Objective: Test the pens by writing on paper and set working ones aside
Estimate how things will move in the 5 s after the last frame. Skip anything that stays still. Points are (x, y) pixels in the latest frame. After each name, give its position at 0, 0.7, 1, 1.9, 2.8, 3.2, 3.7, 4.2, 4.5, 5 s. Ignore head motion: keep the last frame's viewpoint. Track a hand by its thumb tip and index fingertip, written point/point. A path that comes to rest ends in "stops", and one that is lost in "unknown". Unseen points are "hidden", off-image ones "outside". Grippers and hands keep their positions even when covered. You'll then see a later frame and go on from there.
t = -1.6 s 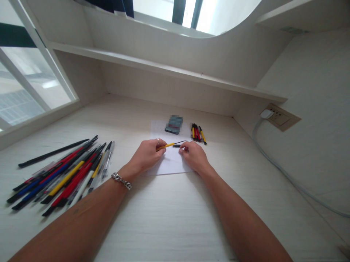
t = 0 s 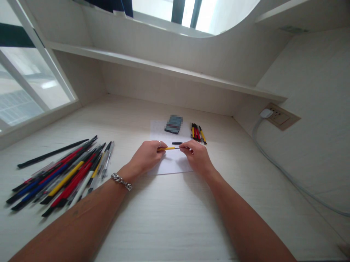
black grip tip of the yellow pen: (178, 143) (180, 143) (191, 143) (189, 145) (182, 151) stops
right hand: (183, 148)/(179, 147) (181, 143)/(179, 142) (193, 144)/(190, 142) (191, 146)/(188, 144) (183, 147)/(180, 150) (184, 150)/(183, 149) (183, 149)/(182, 152) (182, 150)/(181, 153) (181, 147)/(183, 160) (182, 148)/(181, 151)

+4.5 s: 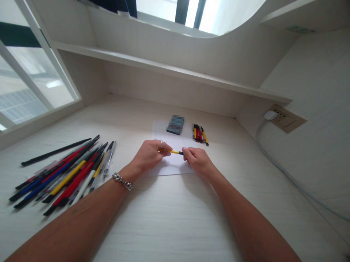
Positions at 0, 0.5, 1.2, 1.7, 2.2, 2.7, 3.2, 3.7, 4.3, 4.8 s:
yellow pen: (173, 151) (174, 151) (214, 141) (215, 143) (197, 146) (180, 148) (174, 150) (178, 149) (191, 151) (187, 145)
black grip tip of the yellow pen: (182, 153) (183, 151) (203, 155) (203, 156) (186, 156) (169, 153) (166, 154) (167, 150) (177, 151) (173, 145)
left hand: (169, 153)/(173, 150) (171, 154)/(174, 149) (171, 149)/(167, 144) (159, 147)/(164, 146) (157, 161)/(164, 148) (155, 162)/(165, 150) (155, 161)/(165, 149) (156, 161)/(165, 149) (173, 153)/(175, 154) (174, 149)/(173, 147)
right hand: (183, 148)/(185, 161) (184, 149)/(183, 152) (230, 126)/(213, 143) (234, 127)/(218, 145) (199, 134)/(190, 146) (167, 150)/(170, 152) (166, 154)/(166, 156) (168, 148)/(167, 150) (181, 145)/(181, 150) (195, 137)/(193, 143)

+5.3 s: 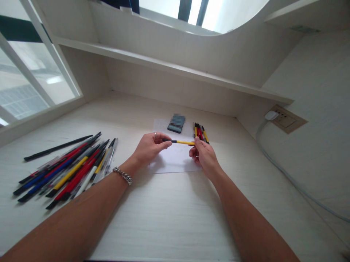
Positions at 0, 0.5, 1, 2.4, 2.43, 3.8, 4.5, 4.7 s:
yellow pen: (186, 143) (192, 145) (208, 136) stops
black grip tip of the yellow pen: (171, 141) (178, 138) hidden hidden hidden hidden hidden hidden
black pen barrel: (59, 147) (59, 147) (59, 147) (59, 147) (59, 147) (162, 136) (173, 148) (171, 148)
black grip tip of the black pen: hidden hidden hidden hidden hidden (173, 134) (184, 149) (184, 149)
left hand: (173, 143)/(171, 140) (173, 145)/(172, 134) (172, 152)/(174, 147) (173, 144)/(176, 142) (173, 142)/(176, 141) (159, 137)/(159, 138) (172, 149)/(173, 146) (166, 143)/(168, 139)
right hand: (194, 136)/(193, 147) (200, 148)/(197, 145) (212, 140)/(212, 142) (179, 156)/(175, 155) (176, 157)/(172, 157) (191, 149)/(186, 149) (199, 149)/(194, 148) (196, 148)/(192, 147)

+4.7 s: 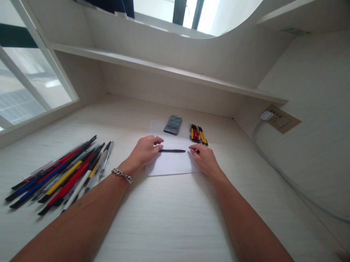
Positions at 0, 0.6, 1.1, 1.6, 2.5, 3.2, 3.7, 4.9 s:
black pen barrel: (166, 151) (171, 150) (169, 151) (170, 151) (167, 151) (168, 150) (168, 151) (160, 143)
left hand: (162, 145)/(163, 142) (168, 147)/(170, 145) (169, 152)/(171, 151) (172, 152)/(173, 153) (170, 152)/(172, 153) (170, 152)/(172, 152) (168, 152)/(175, 151) (158, 147)/(165, 144)
right hand: (192, 150)/(188, 149) (183, 152)/(181, 151) (181, 150)/(180, 149) (182, 150)/(181, 151) (180, 151)/(180, 147) (182, 148)/(181, 154) (180, 155)/(179, 151) (179, 145)/(177, 144)

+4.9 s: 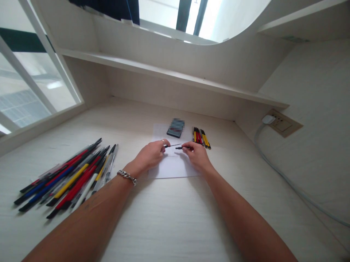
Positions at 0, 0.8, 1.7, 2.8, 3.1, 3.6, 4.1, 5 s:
black pen barrel: (165, 146) (167, 148) (163, 148) (163, 148) (165, 150) (171, 156) (169, 154) (176, 154)
thin ink refill of the black pen: (175, 145) (173, 148) (172, 148) (180, 152) stops
left hand: (162, 150)/(169, 147) (164, 151)/(170, 149) (160, 151)/(167, 149) (163, 151)/(168, 145) (167, 152)/(170, 151) (175, 157)/(178, 156) (171, 155)/(173, 155) (175, 155)/(176, 155)
right hand: (183, 148)/(181, 147) (182, 149)/(179, 148) (183, 151)/(179, 150) (189, 153)/(185, 153) (187, 150)/(184, 149) (177, 152)/(174, 156) (180, 156)/(177, 155) (179, 156)/(176, 153)

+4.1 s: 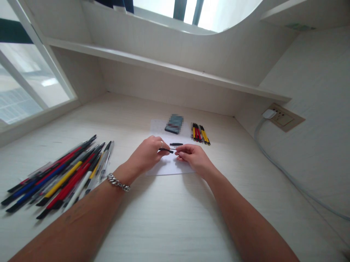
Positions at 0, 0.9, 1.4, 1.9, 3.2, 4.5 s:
black pen barrel: (166, 150) (173, 150) (175, 150) (177, 154) (179, 149) (169, 149)
left hand: (169, 152)/(171, 151) (172, 152)/(174, 151) (169, 153)/(172, 150) (169, 156)/(173, 154) (175, 155)/(178, 150) (169, 153)/(173, 150)
right hand: (178, 153)/(175, 151) (177, 153)/(174, 149) (187, 151)/(185, 150) (188, 156)/(185, 153) (185, 148)/(182, 145) (186, 144)/(184, 143)

